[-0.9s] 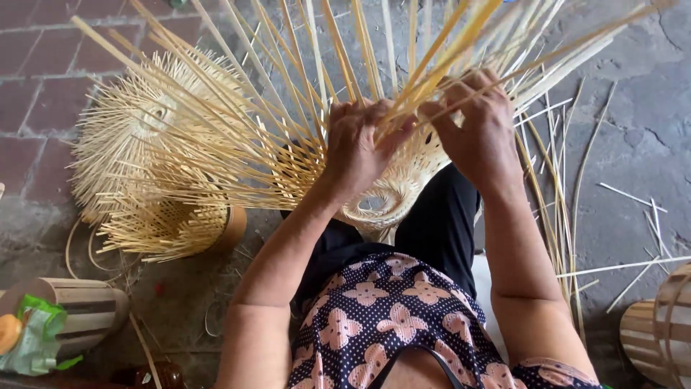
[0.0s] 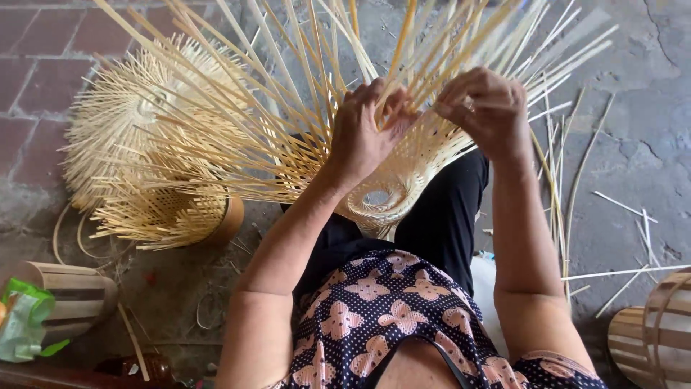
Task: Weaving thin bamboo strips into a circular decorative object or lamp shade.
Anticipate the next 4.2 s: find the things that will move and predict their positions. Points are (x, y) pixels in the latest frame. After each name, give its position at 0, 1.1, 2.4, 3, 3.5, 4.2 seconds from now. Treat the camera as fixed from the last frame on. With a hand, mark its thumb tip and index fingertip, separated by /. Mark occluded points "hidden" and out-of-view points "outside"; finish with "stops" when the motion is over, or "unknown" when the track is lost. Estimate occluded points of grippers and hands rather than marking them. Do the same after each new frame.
left hand: (416, 116)/(401, 99) (408, 130)/(419, 121) (398, 136)/(402, 133) (394, 123)/(395, 123) (397, 119)/(381, 115) (391, 131)/(397, 131)
right hand: (433, 107)/(445, 102) (409, 91)/(419, 78) (399, 81)/(404, 73) (394, 95)/(394, 81) (422, 111)/(428, 105) (376, 98)/(377, 78)

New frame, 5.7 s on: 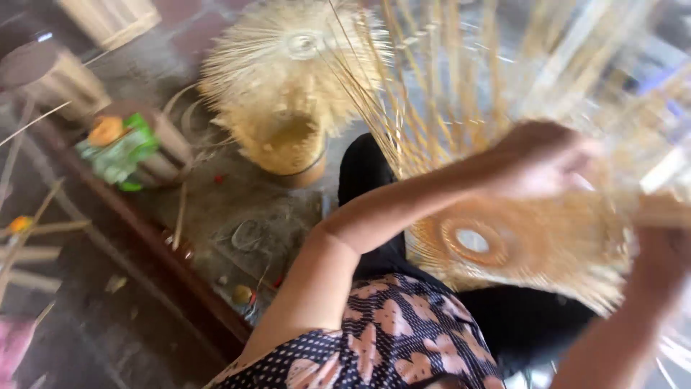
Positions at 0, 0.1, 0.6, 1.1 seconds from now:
partly woven bamboo lampshade with long spokes: (497, 200) (509, 205) (521, 201) (512, 202)
left hand: (586, 184)/(583, 169) (586, 179)/(594, 157) (581, 210)/(592, 182) (584, 211)/(587, 204)

